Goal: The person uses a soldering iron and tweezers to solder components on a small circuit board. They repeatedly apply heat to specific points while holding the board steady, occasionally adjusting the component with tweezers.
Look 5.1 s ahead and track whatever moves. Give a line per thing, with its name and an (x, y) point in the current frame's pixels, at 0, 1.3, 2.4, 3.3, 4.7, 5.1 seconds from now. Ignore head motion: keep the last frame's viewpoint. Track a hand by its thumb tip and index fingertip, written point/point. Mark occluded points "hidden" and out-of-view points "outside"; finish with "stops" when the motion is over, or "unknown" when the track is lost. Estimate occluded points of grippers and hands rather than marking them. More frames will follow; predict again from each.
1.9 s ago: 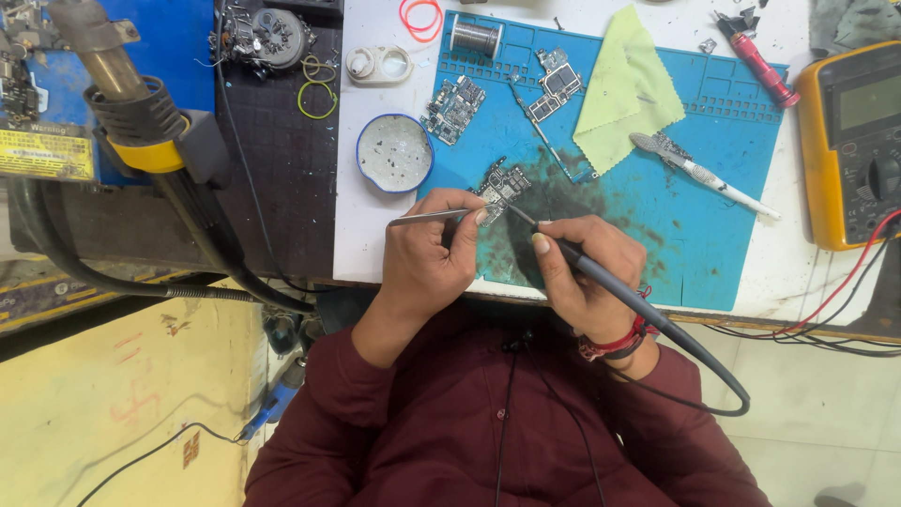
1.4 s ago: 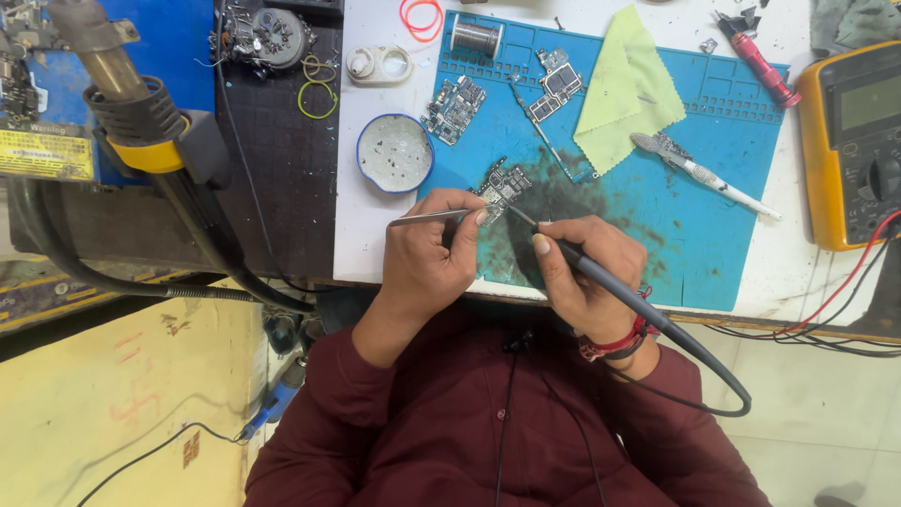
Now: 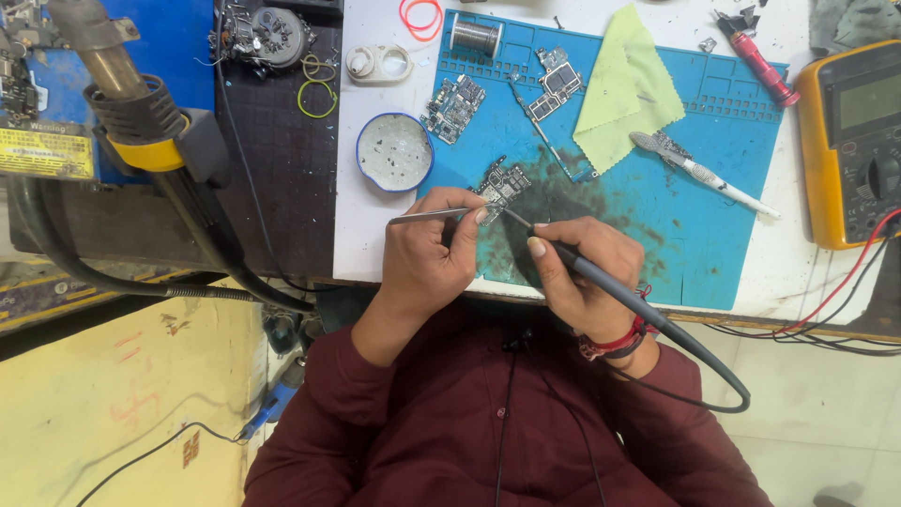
grey soldering iron: (593, 272) (590, 274) (589, 274) (588, 274) (554, 254) (605, 271)
right hand: (533, 238)/(544, 232) (529, 241)/(540, 233) (526, 241)/(538, 233) (530, 240)/(541, 231) (517, 227)/(555, 182) (553, 238)/(558, 225)

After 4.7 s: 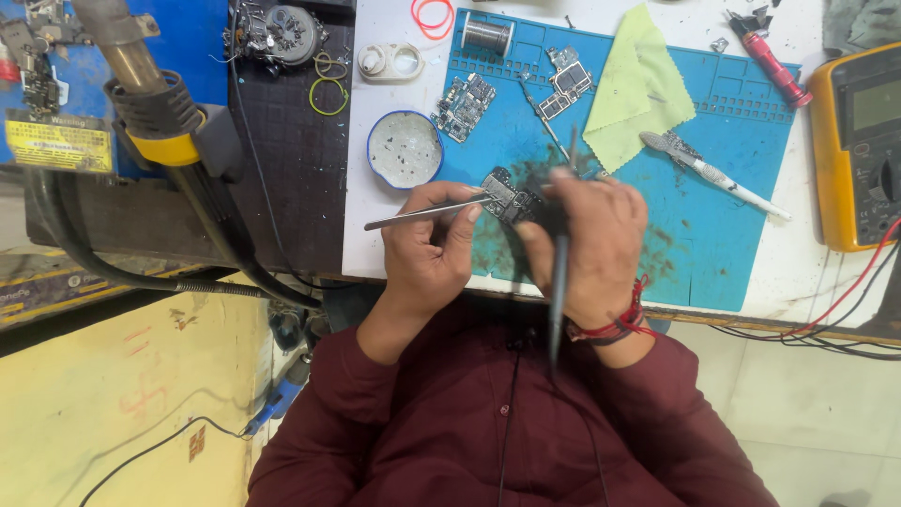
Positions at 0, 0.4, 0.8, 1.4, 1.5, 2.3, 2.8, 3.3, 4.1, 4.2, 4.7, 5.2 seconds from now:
grey soldering iron: (562, 253) (613, 271) (604, 277) (598, 277) stops
right hand: (525, 226)/(564, 181) (561, 238)/(566, 225) (543, 242)/(548, 235) (538, 242)/(546, 236) stops

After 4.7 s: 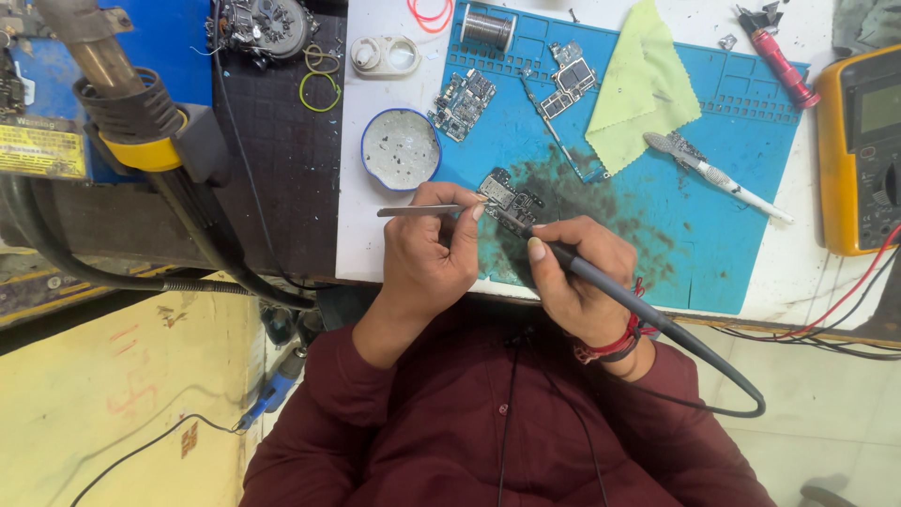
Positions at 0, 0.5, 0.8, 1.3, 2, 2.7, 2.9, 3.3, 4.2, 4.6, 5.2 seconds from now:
metal tweezers: (431, 210) (431, 209) (431, 209) (431, 209) (430, 209) (352, 198) (361, 194) (368, 192) (386, 220) (372, 214) (427, 236)
left hand: (476, 205)/(472, 200) (477, 204)/(471, 199) (475, 204)/(471, 200) (476, 205)/(472, 201) (474, 204)/(468, 199) (397, 179)/(389, 161) (402, 177)/(396, 158) (407, 175)/(403, 156) (420, 184)/(418, 171) (414, 184)/(414, 171) (467, 219)/(470, 211)

